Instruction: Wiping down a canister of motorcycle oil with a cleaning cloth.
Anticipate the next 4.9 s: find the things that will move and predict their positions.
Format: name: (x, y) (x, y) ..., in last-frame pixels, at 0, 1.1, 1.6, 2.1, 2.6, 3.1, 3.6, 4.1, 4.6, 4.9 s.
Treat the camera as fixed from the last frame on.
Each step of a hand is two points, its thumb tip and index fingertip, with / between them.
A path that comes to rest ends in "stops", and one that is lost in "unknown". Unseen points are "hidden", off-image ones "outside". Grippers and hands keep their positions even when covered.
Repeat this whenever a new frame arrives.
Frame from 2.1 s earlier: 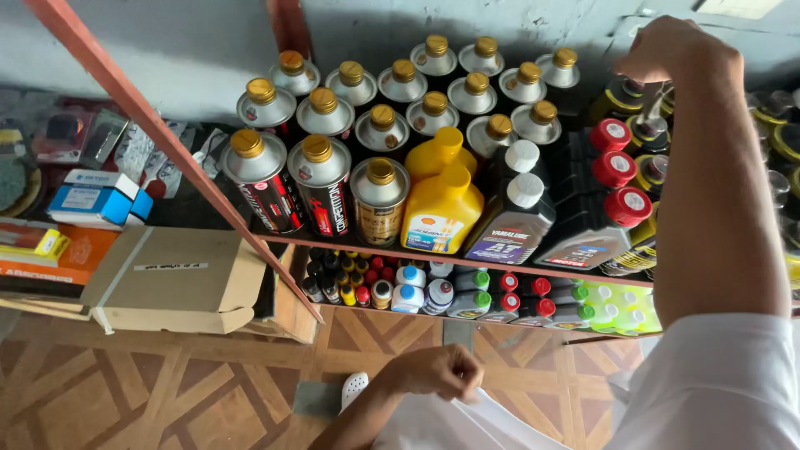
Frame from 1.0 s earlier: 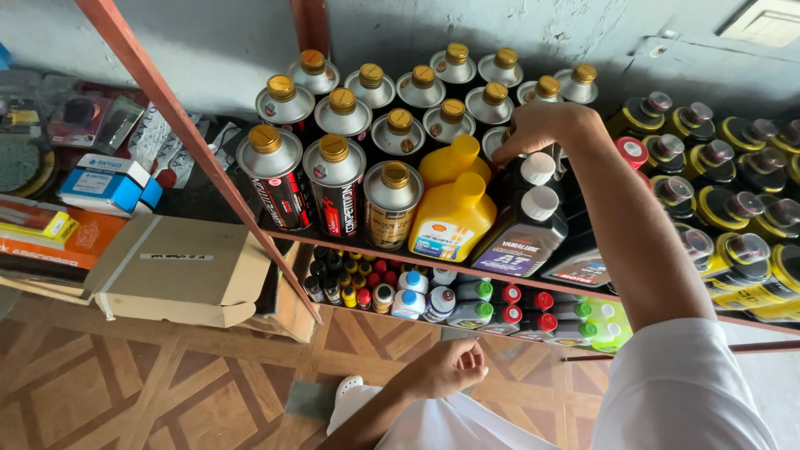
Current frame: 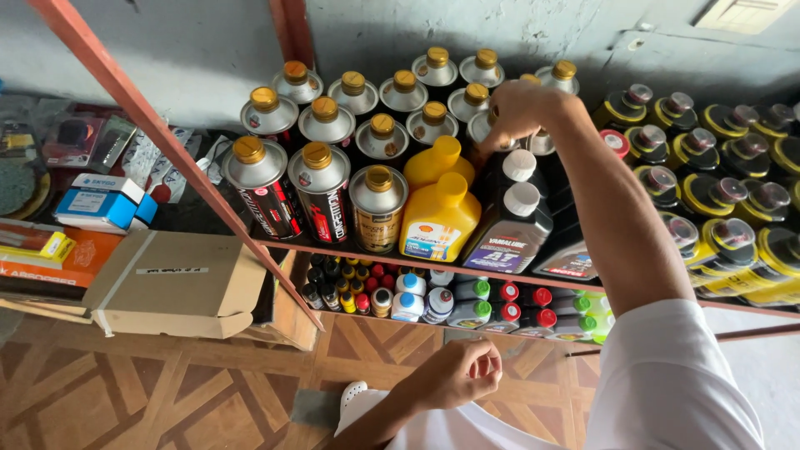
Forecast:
gold motorcycle oil canister: (485, 135) (516, 94) (547, 80) (605, 137) (528, 326) (468, 349) (486, 368) (469, 362) (451, 367) (453, 371)
dark grey cleaning cloth: hidden hidden hidden (720, 135) (591, 257) (528, 316) (546, 337) (510, 356) (510, 366) (539, 360)
right hand: (485, 153)/(508, 140) (527, 92)/(546, 42) (583, 62)/(606, 52) (645, 187)/(681, 47) (541, 371)/(530, 273) (538, 314)/(543, 283) (575, 327)/(585, 322) (510, 362)/(510, 336) (530, 351)/(518, 345) (564, 355)/(557, 335)

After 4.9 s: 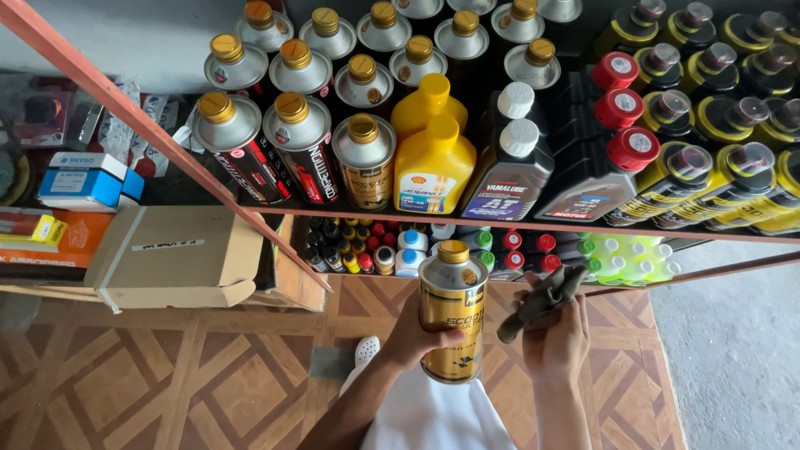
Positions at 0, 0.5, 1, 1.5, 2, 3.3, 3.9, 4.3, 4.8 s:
gold motorcycle oil canister: (451, 318) (458, 281) (460, 283) (457, 288) (457, 290) (466, 287) (452, 285) (462, 299) (467, 284)
dark grey cleaning cloth: (540, 301) (484, 293) (483, 313) (496, 300) (499, 289) (488, 258) (458, 306) (498, 257) (505, 293)
left hand: (459, 339)/(463, 297) (465, 302)/(468, 263) (461, 298)/(467, 266) (453, 292)/(463, 262) (444, 288)/(466, 273) (456, 278)/(463, 270) (429, 275)/(454, 273) (437, 277)/(466, 284) (443, 275)/(453, 259)
right hand: (565, 295)/(558, 275) (467, 358)/(492, 294) (475, 386)/(490, 307) (490, 372)/(494, 282) (502, 358)/(490, 266) (492, 366)/(484, 274) (488, 396)/(462, 319) (487, 349)/(490, 253) (445, 391)/(494, 337)

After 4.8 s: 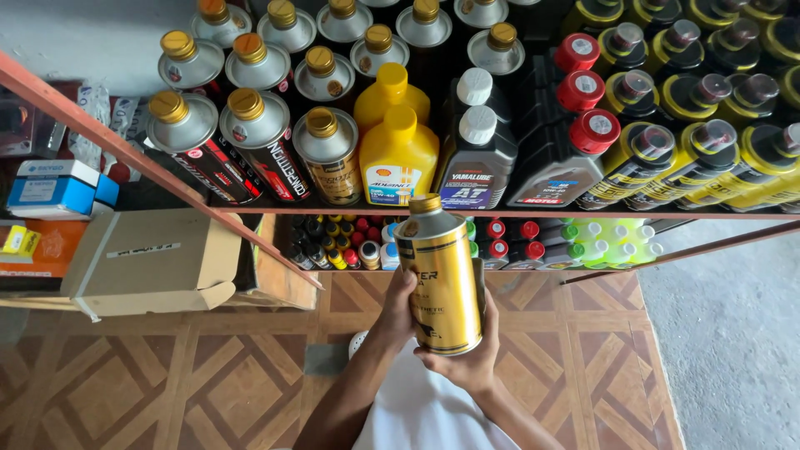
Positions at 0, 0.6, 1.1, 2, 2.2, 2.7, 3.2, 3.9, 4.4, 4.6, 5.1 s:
gold motorcycle oil canister: (441, 280) (461, 269) (445, 275) (429, 280) (427, 276) (438, 285) (474, 274) (454, 258) (456, 264) (437, 255) (417, 283)
dark grey cleaning cloth: (480, 288) (504, 289) (479, 257) (468, 278) (447, 260) (473, 266) (518, 301) (480, 259) (483, 255) (455, 297) hidden
left hand: (414, 272)/(427, 255) (466, 292)/(443, 220) (448, 285)/(433, 230) (413, 281)/(422, 241) (413, 277)/(422, 240) (423, 284)/(436, 245) (451, 284)/(457, 218) (466, 264)/(448, 205) (460, 269)/(445, 212) (423, 263)/(429, 216) (401, 292)/(423, 245)
right hand: (423, 387)/(469, 332) (425, 319)/(504, 289) (457, 351)/(473, 248) (452, 365)/(459, 261) (436, 356)/(441, 273) (450, 344)/(470, 241) (437, 333)/(516, 284) (453, 328)/(477, 231) (443, 337)/(477, 225) (445, 379)/(442, 310) (411, 361)/(449, 264)

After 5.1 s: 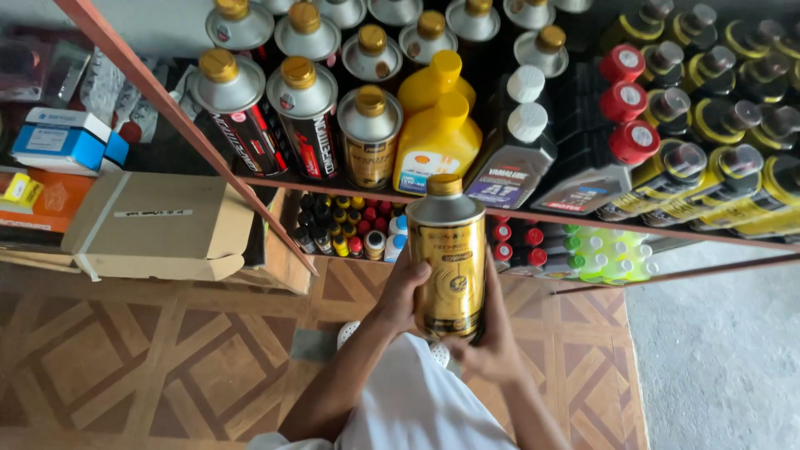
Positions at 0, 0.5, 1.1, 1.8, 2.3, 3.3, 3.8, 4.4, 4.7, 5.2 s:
gold motorcycle oil canister: (448, 262) (467, 257) (434, 240) (445, 248) (453, 223) (479, 232) (477, 236) (466, 224) (468, 235) (467, 232)
dark grey cleaning cloth: hidden hidden (471, 284) (495, 233) (468, 317) (464, 312) (469, 308) (470, 299) (476, 297) (445, 328)
left hand: (435, 270)/(452, 227) (475, 292)/(449, 207) (440, 257)/(431, 216) (452, 265)/(443, 222) (455, 266)/(437, 184) (484, 278)/(464, 189) (491, 289)/(464, 199) (482, 280)/(452, 191) (479, 289)/(450, 197) (474, 279)/(448, 190)
right hand: (443, 338)/(484, 246) (431, 316)/(503, 266) (450, 358)/(469, 271) (451, 314)/(496, 211) (523, 319)/(461, 263) (519, 289)/(464, 269) (520, 275)/(462, 252) (515, 286)/(466, 259) (520, 281)/(474, 253) (494, 309)/(442, 285)

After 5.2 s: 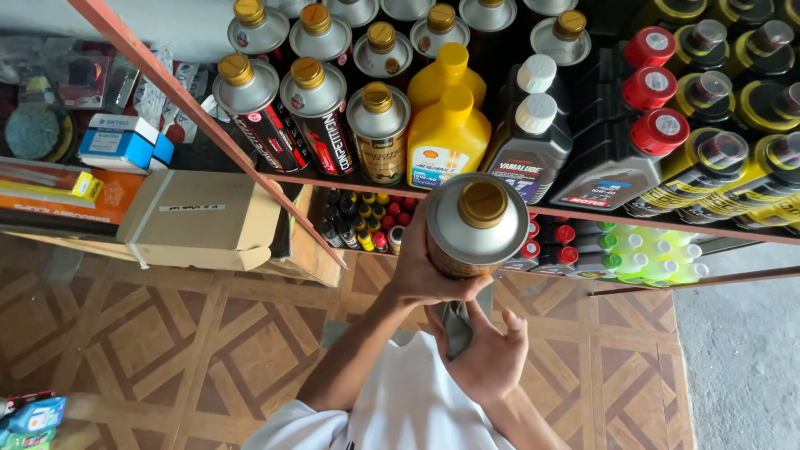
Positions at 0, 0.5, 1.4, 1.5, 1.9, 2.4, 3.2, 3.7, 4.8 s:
gold motorcycle oil canister: (474, 231) (474, 242) (484, 277) (475, 265) (475, 266) (475, 274) (493, 303) (480, 271) (487, 280)
dark grey cleaning cloth: (456, 328) (489, 324) (468, 224) (472, 207) (494, 262) (496, 273) (478, 259) (537, 225) (515, 228)
left hand: (480, 279)/(454, 189) (488, 298)/(462, 198) (496, 331)/(487, 262) (496, 319)/(482, 245) (488, 314)/(466, 230) (488, 323)/(471, 239) (491, 355)/(493, 285) (489, 317)/(477, 239) (487, 329)/(488, 253)
right hand: (506, 311)/(456, 284) (504, 313)/(481, 278) (521, 267)/(496, 218) (516, 258)/(501, 221) (478, 340)/(477, 277) (506, 331)/(487, 303) (538, 288)/(496, 252) (535, 256)/(541, 236) (530, 269)/(524, 234)

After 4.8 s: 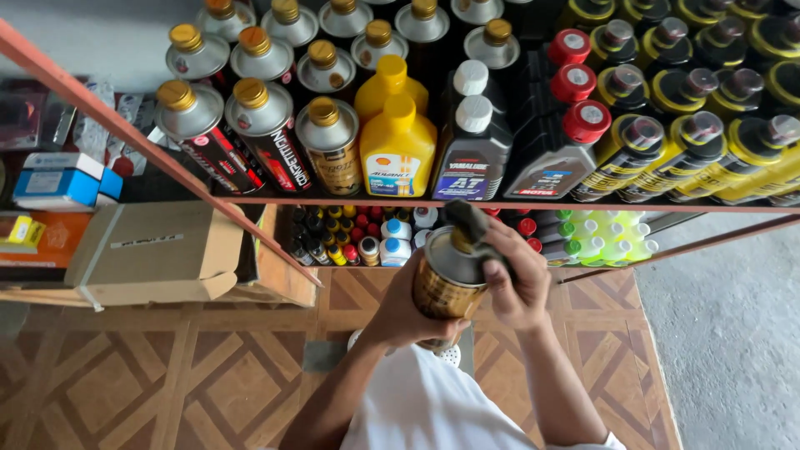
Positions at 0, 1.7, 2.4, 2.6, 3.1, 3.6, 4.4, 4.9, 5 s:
gold motorcycle oil canister: (451, 280) outside outside (453, 5) (449, 36) (440, 49) (448, 48) (464, 49) (465, 48)
dark grey cleaning cloth: (470, 228) outside hidden hidden hidden hidden hidden hidden hidden
left hand: (456, 327)/(450, 255) (492, 19)/outside (463, 30)/outside (460, 49)/outside (435, 73)/outside (429, 82)/(447, 12) (425, 60)/outside (445, 81)/outside (446, 78)/outside
right hand: (487, 264)/(479, 232) outside (474, 16)/outside (471, 32)/outside (455, 66)/(473, 34) (442, 86)/(458, 56) (449, 79)/(458, 52) (470, 63)/(475, 42) (468, 64)/(470, 42)

